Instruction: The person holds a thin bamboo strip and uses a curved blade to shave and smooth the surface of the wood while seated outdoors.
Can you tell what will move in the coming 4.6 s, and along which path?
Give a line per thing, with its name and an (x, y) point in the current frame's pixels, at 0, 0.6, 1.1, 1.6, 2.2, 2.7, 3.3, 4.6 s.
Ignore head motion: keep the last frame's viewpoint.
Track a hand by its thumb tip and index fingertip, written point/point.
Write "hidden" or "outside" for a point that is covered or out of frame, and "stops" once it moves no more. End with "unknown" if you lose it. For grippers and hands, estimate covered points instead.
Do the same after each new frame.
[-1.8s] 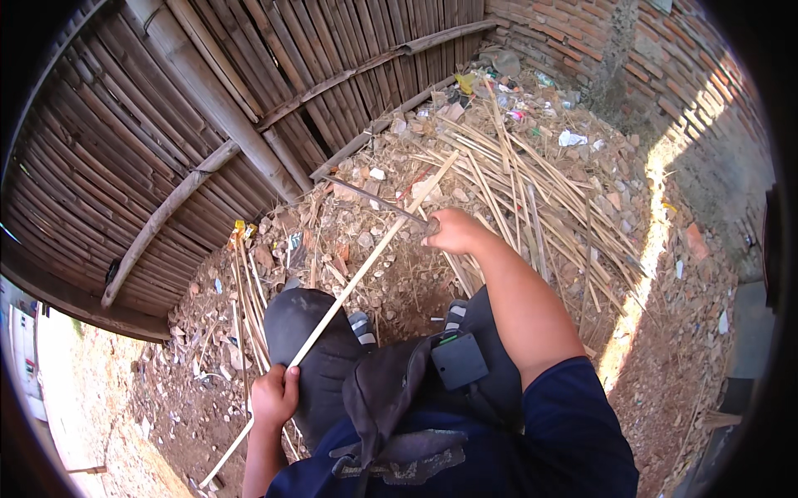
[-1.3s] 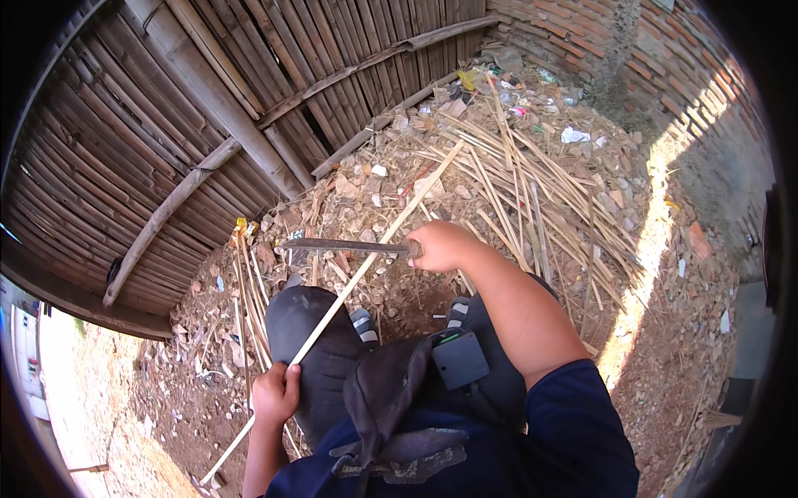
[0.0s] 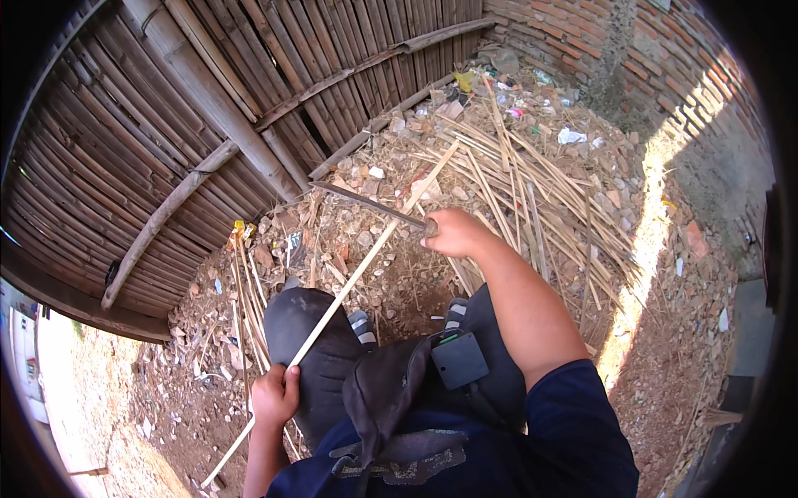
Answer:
curved metal blade: (375, 205) (374, 212) (362, 229) (364, 229) (358, 225) (352, 247) (350, 261) (378, 212)
right hand: (426, 244)/(427, 226) (425, 245)/(425, 228) (419, 255)/(418, 235) (420, 257)/(418, 235) (417, 257)/(415, 237) (418, 262)/(415, 244) (413, 269)/(413, 249) (428, 247)/(431, 231)

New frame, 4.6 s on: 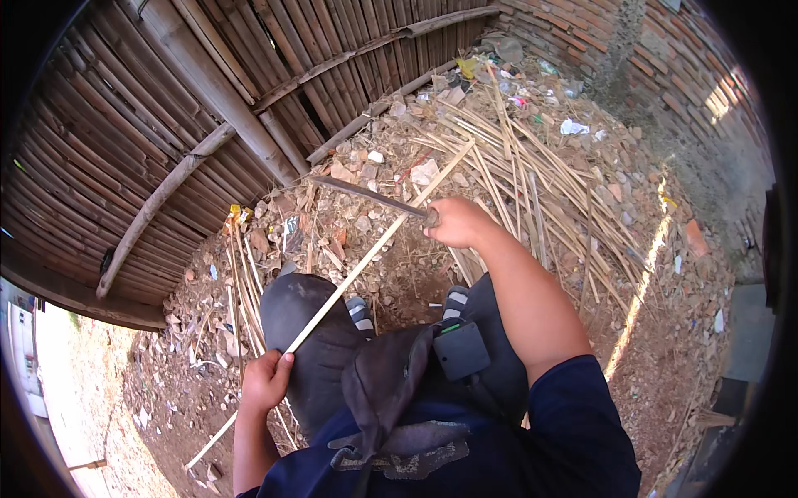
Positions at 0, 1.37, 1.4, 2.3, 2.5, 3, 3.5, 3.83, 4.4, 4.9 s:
curved metal blade: (378, 197) (362, 214) (372, 196) (385, 184) (363, 212) stops

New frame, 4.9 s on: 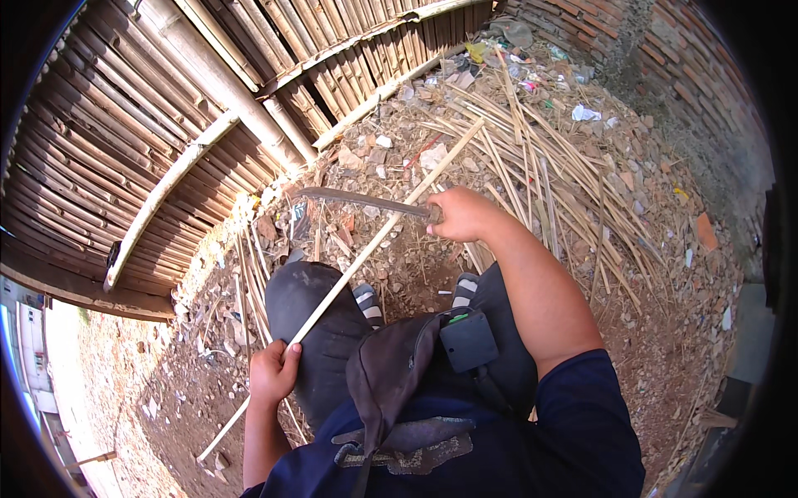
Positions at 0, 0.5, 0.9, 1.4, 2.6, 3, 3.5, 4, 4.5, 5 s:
curved metal blade: (369, 200) (371, 202) (371, 203) (373, 202) (376, 193) (392, 177) (410, 166) (404, 171) (404, 175) (406, 169)
right hand: (432, 232)/(431, 208) (432, 232)/(432, 211) (432, 232)/(431, 210) (431, 234)/(432, 211) (432, 230)/(431, 208) (442, 220)/(443, 197) (452, 214)/(454, 193) (451, 215)/(454, 193) (450, 222)/(455, 197) (453, 216)/(461, 190)

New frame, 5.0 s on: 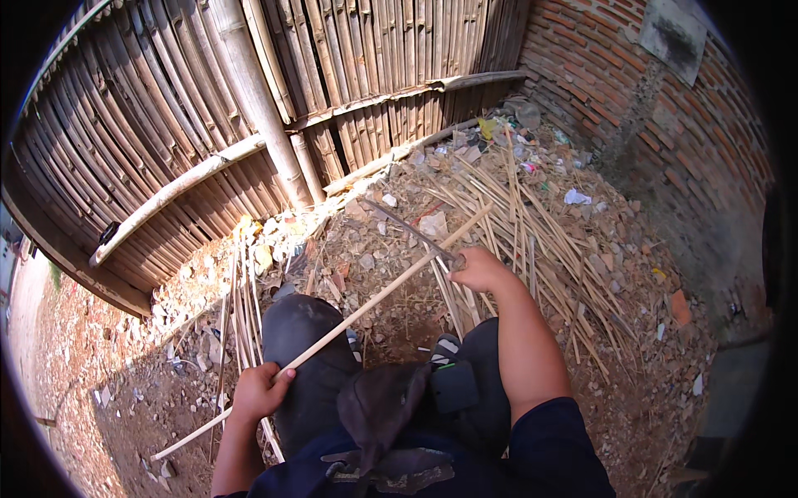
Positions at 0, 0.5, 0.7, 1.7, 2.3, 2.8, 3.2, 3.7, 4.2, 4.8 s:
curved metal blade: (413, 230) (415, 234) (404, 243) (394, 251) (393, 250) (395, 251) (394, 250) (409, 235) (420, 229) (400, 254)
right hand: (448, 279)/(457, 257) (448, 282)/(455, 265) (446, 284)/(453, 265) (440, 290)/(445, 273) (440, 291)/(444, 273) (439, 291)/(444, 272) (439, 292)/(443, 272) (448, 281)/(453, 265) (454, 276)/(462, 264) (446, 286)/(452, 268)

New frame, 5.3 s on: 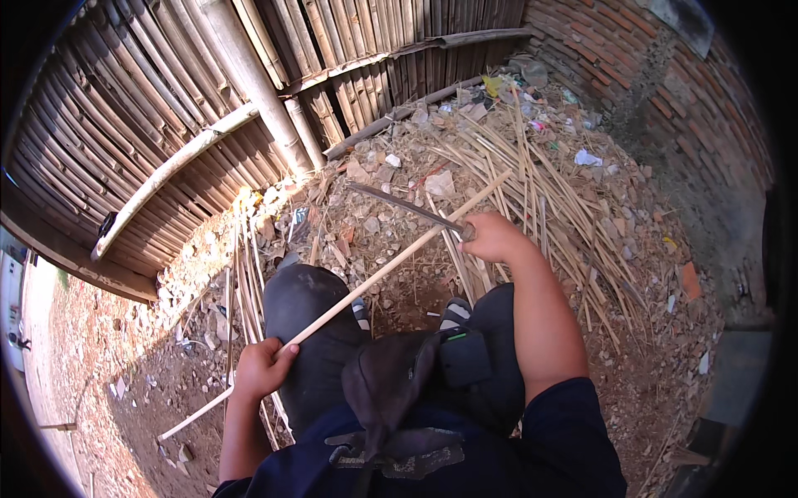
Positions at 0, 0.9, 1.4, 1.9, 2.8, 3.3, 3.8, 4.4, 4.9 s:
curved metal blade: (413, 207) (422, 192) (429, 184) (416, 195) (403, 213) (396, 217) (387, 228) (436, 191) (423, 201)
right hand: (460, 246)/(466, 228) (464, 244)/(467, 226) (467, 236)/(472, 216) (461, 245)/(462, 223) (456, 249)/(460, 230) (456, 255)/(456, 232) (446, 258)/(446, 236) (474, 240)/(483, 221) (468, 247)/(476, 222)

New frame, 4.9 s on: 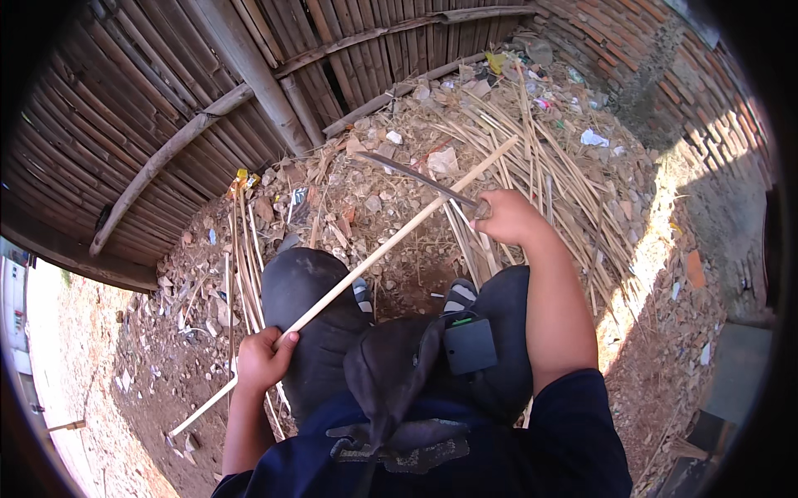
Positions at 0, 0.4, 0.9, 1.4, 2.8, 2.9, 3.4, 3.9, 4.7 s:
curved metal blade: (425, 179) (433, 168) (431, 176) (407, 200) (405, 198) (405, 199) (406, 198) (406, 197) (398, 192)
right hand: (473, 227)/(481, 201) (476, 221)/(483, 200) (476, 224)/(481, 200) (464, 242)/(465, 218) (463, 241)/(464, 215) (463, 241)/(464, 215) (461, 241)/(463, 215) (460, 240)/(464, 214) (452, 234)/(455, 214)

